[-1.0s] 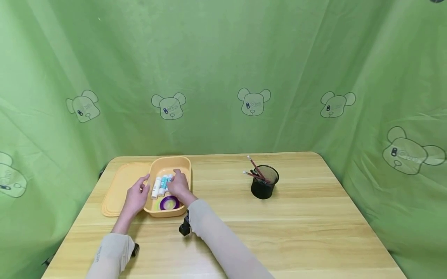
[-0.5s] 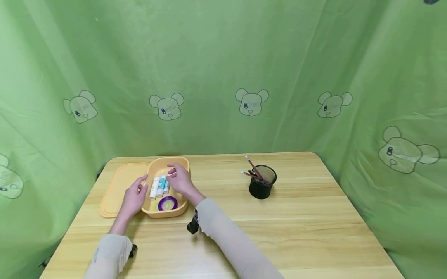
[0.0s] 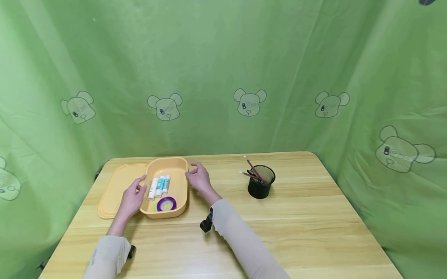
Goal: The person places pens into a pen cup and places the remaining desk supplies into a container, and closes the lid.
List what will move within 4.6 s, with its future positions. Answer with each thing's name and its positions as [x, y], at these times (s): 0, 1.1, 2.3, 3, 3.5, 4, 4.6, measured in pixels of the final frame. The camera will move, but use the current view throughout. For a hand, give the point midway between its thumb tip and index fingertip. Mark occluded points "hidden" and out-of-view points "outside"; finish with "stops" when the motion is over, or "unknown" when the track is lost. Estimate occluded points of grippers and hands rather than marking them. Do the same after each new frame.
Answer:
orange plastic container lid: [122, 190] [122, 190] [124, 189] [122, 189] [119, 187] [119, 185] [125, 179]
left hand: [158, 179] [112, 193] [114, 197] [113, 194] [108, 194] [109, 189] [118, 181]

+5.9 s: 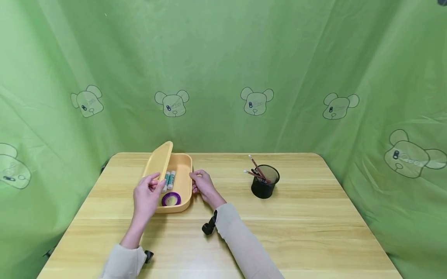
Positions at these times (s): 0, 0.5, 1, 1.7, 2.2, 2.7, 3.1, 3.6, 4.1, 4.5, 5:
orange plastic container lid: [156, 170] [157, 177] [157, 179] [161, 180] [165, 180] [167, 180] stops
left hand: [175, 177] [186, 183] [188, 189] [193, 189] [198, 188] [201, 188] [202, 188] [180, 175] [160, 174] stops

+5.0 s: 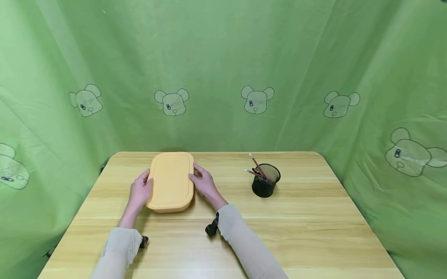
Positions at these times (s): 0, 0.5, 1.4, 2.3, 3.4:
left hand: [162, 172] [163, 172] [163, 173] [163, 172] [151, 162]
right hand: [203, 167] [203, 167] [203, 168] [203, 168] [242, 155]

